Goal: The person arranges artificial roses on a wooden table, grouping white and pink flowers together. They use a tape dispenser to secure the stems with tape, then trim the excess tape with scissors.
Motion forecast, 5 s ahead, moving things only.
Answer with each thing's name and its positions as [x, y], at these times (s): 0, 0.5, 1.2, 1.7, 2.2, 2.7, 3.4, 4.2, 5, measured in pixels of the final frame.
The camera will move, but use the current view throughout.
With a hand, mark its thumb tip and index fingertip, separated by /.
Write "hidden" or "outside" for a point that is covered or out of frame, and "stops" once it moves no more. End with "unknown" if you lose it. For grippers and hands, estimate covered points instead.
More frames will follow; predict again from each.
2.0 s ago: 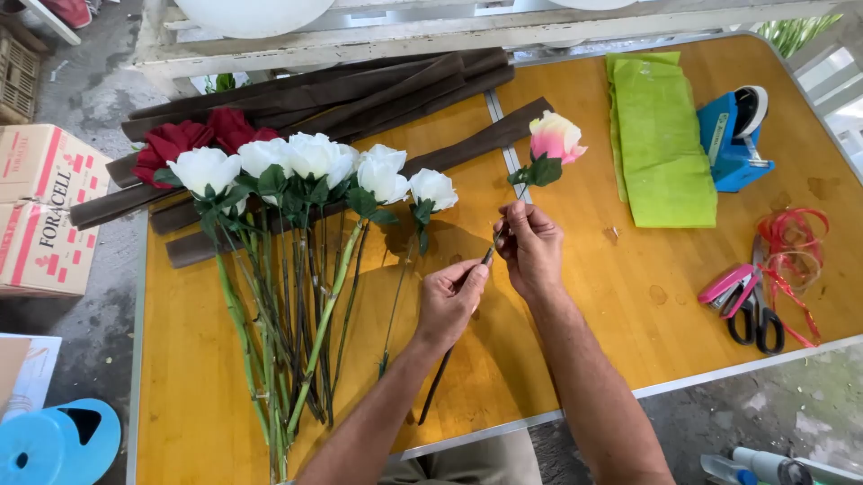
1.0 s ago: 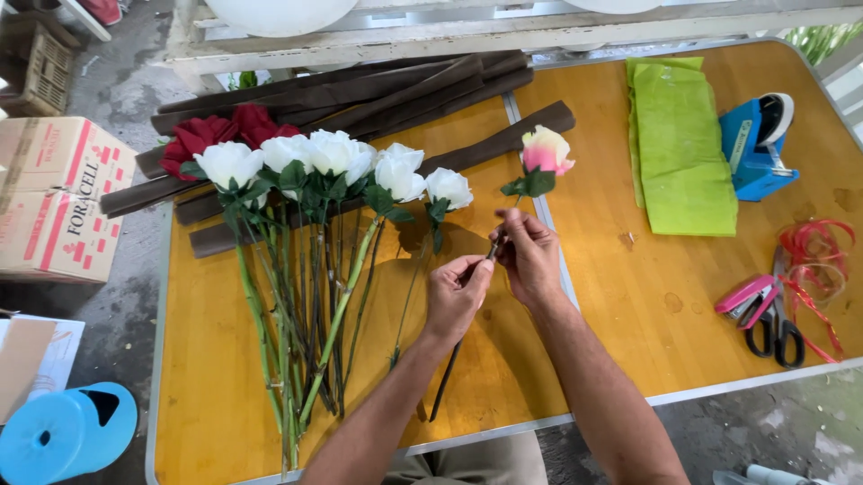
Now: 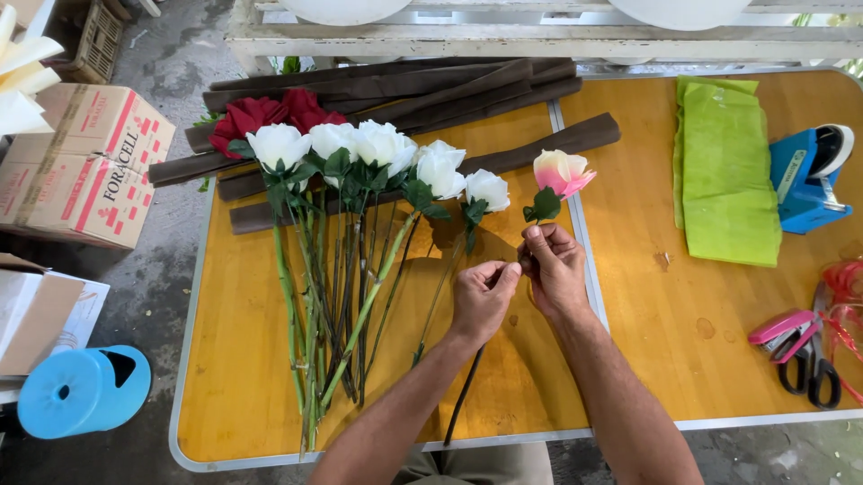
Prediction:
pink and yellow rose: [522, 263] [519, 259] [517, 264] [523, 266] [522, 264] [519, 263] [516, 263] [510, 266] [504, 264]

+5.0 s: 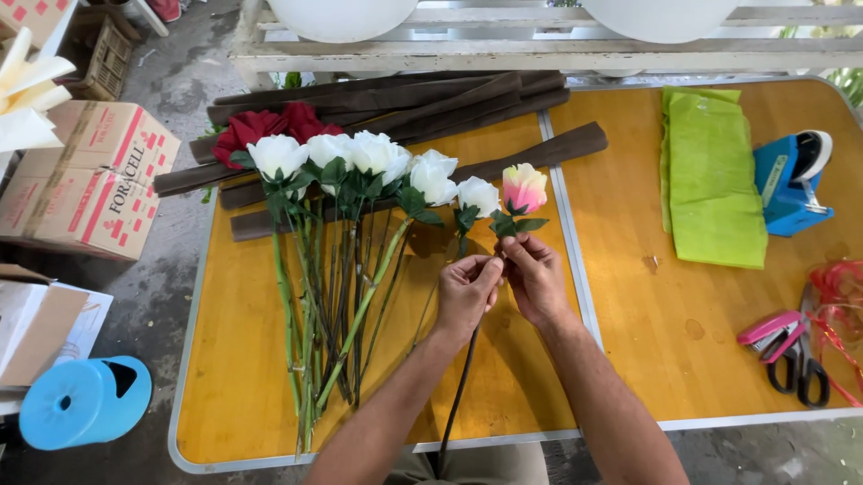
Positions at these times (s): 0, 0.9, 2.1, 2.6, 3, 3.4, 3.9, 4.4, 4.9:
pink and yellow rose: [495, 267] [508, 271] [505, 272] [508, 262] [531, 240] [513, 248] [501, 262] [478, 254] [471, 245]
left hand: [500, 259]/[508, 267] [506, 275]/[513, 286] [508, 274]/[513, 283] [507, 268]/[511, 271] [514, 286]/[512, 263] [507, 284]/[502, 263] [502, 289]/[501, 270] [484, 290]/[485, 265] [492, 283]/[494, 258]
right hand: [507, 239]/[504, 245] [514, 236]/[509, 240] [519, 229]/[519, 240] [502, 238]/[499, 231] [534, 225]/[534, 219] [516, 236]/[527, 221] [518, 237]/[527, 226] [504, 244]/[510, 232] [498, 244]/[500, 228]

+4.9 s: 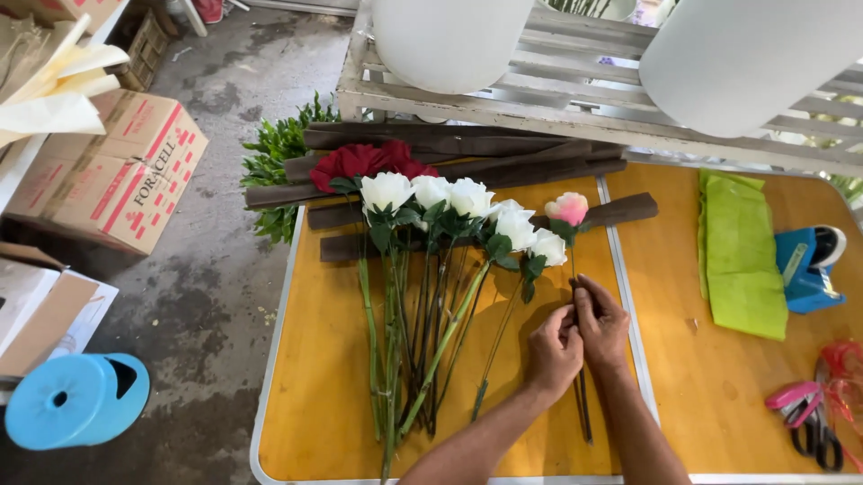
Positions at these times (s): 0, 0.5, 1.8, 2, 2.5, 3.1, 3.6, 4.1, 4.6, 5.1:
pink and yellow rose: [576, 294] [590, 298] [616, 303] stops
white rose with thick green stem: [468, 299] [468, 299] [468, 299] [468, 299] [480, 289] [475, 287] [540, 294] [543, 294] [536, 304] [531, 295]
bunch of white roses: [429, 269] [429, 269] [432, 281] [444, 282] [454, 279] [454, 276] [521, 275] [520, 281] [510, 284] [510, 266]
left hand: [575, 327]/[574, 304] [572, 328]/[573, 307] [408, 322]/[399, 302] [425, 322]/[420, 303] [446, 320]/[439, 300] [445, 323]/[438, 310] [518, 337]/[511, 316] [467, 332]/[450, 305] [469, 325]/[457, 299] [478, 333]/[477, 300]
right hand: [579, 292]/[579, 277] [571, 297]/[568, 287] [481, 335]/[490, 312] [473, 323]/[496, 301] [459, 321]/[488, 291] [460, 325]/[485, 290] [519, 341]/[549, 304] [528, 329]/[550, 295] [504, 347]/[543, 296] [498, 325]/[532, 283]

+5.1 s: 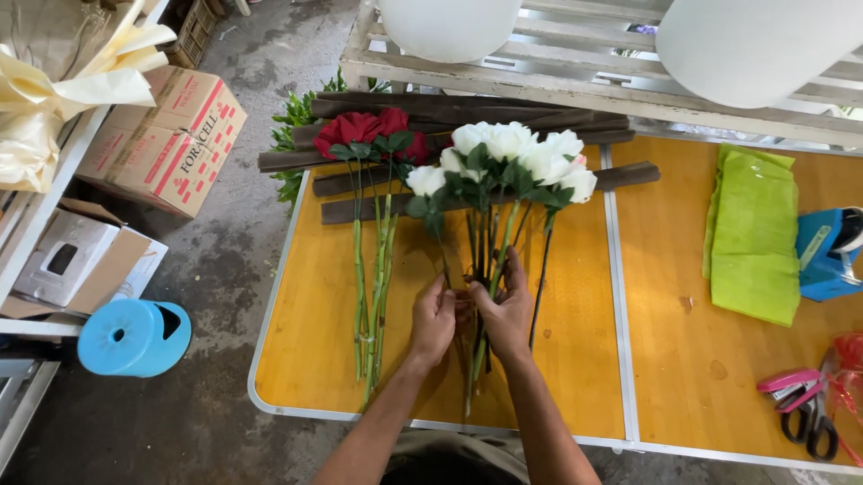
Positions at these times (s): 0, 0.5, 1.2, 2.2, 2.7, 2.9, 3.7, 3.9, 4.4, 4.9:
pink and yellow rose: [547, 245] [547, 245] [547, 245] [579, 254] [663, 264] [680, 281] [625, 276] [668, 264] [645, 236] [651, 220]
white rose with thin wire stem: [497, 272] [497, 272] [497, 272] [540, 264] [561, 260] [552, 257] [555, 263] [562, 266] [560, 270] [566, 277]
left hand: [454, 290]/[457, 260] [479, 287]/[439, 263] [510, 337]/[505, 319] [502, 321]/[501, 318] [531, 323]/[532, 326] [528, 322]/[530, 326] [536, 337]/[525, 313] [533, 329]/[537, 314] [520, 357]/[525, 326] [522, 349]/[535, 324]
right hand: [474, 285]/[513, 248] [516, 299]/[542, 261] [521, 290]/[533, 276] [535, 282]/[545, 269] [579, 319]/[581, 305] [589, 326]/[595, 314] [550, 347]/[556, 328] [582, 334]/[591, 321] [554, 307]/[555, 294] [547, 318]/[541, 304]

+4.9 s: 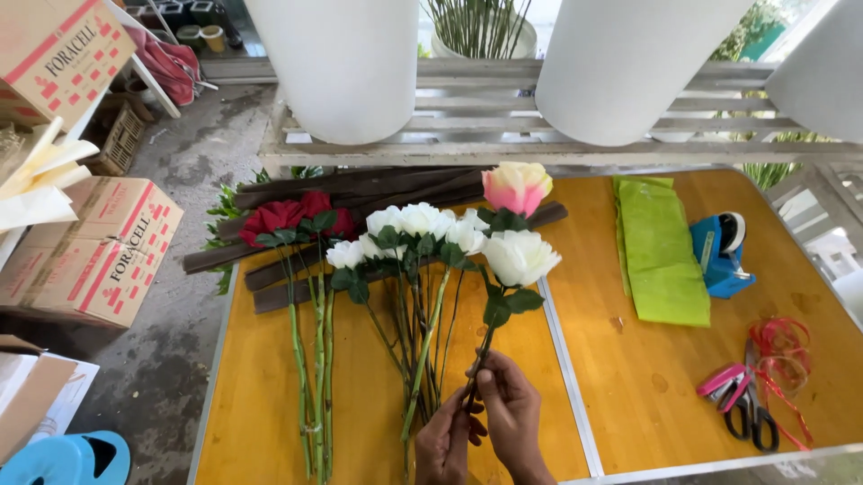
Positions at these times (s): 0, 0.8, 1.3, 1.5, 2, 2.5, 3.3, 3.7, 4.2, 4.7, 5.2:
pink and yellow rose: [496, 290] [484, 282] [460, 290] [453, 295] [423, 309] [362, 341] [362, 344] [386, 325] [415, 294] [410, 291] [423, 297]
white rose with thin wire stem: [491, 330] [463, 312] [450, 317] [443, 318] [419, 335] [371, 372] [370, 376] [389, 360] [407, 330] [405, 324] [416, 335]
white rose with dark stem: hidden hidden hidden hidden hidden [444, 318] [482, 291] [537, 277] [497, 315] [449, 324] [442, 328]
left hand: [462, 413]/[472, 383] [450, 408]/[454, 373] [452, 412]/[456, 375] [447, 418]/[447, 374] [417, 380]/[435, 364] [384, 399]/[401, 402] [379, 404]/[399, 406] [396, 395]/[415, 393] [415, 371]/[429, 353] [411, 366]/[424, 345] [420, 369]/[437, 352]
right hand: [482, 374]/[475, 361] [461, 376]/[463, 358] [449, 380]/[450, 362] [446, 386]/[449, 362] [423, 401]/[436, 392] [402, 423]/[406, 419] [472, 325]/[475, 317] [511, 324]/[518, 315] [470, 383]/[471, 369] [443, 389]/[445, 374] [439, 391]/[439, 373]

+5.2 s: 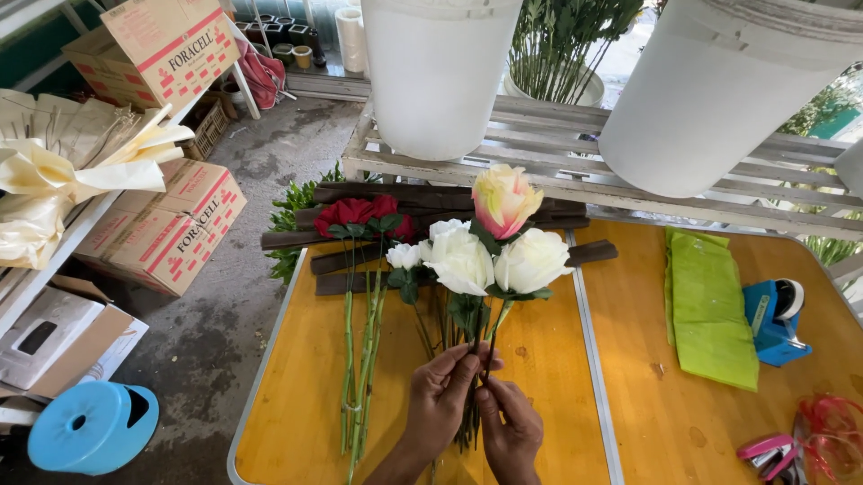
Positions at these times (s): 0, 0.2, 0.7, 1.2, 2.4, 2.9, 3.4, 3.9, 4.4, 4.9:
pink and yellow rose: [485, 296] [485, 300] [496, 304] [495, 309] [483, 292] [489, 302] [459, 305] [458, 320] [467, 318] [414, 301]
white rose with thin wire stem: [468, 334] [469, 336] [476, 333] [477, 342] [469, 324] [475, 335] [444, 336] [440, 347] [454, 343] [409, 331]
white rose with dark stem: [496, 330] [492, 330] [491, 330] [490, 335] [486, 317] [493, 328] [461, 334] [460, 348] [468, 343] [419, 328]
white rose with thick green stem: [494, 323] [494, 323] [494, 323] [494, 323] [494, 323] [494, 323] [494, 323] [506, 332] [531, 314] [544, 322]
left hand: [476, 359]/[492, 348] [475, 359]/[493, 350] [474, 360]/[488, 350] [476, 367]/[490, 354] [477, 357]/[486, 342] [482, 365]/[495, 355] [452, 366]/[464, 360] [443, 379]/[459, 378] [458, 376]/[472, 376] [417, 363]/[430, 364]
right hand: [481, 392]/[483, 375] [480, 394]/[479, 381] [472, 398]/[471, 377] [474, 402]/[478, 379] [472, 401]/[468, 383] [479, 404]/[470, 393] [488, 372]/[476, 398] [490, 351]/[484, 358] [517, 363]/[508, 348] [544, 349]/[544, 341]

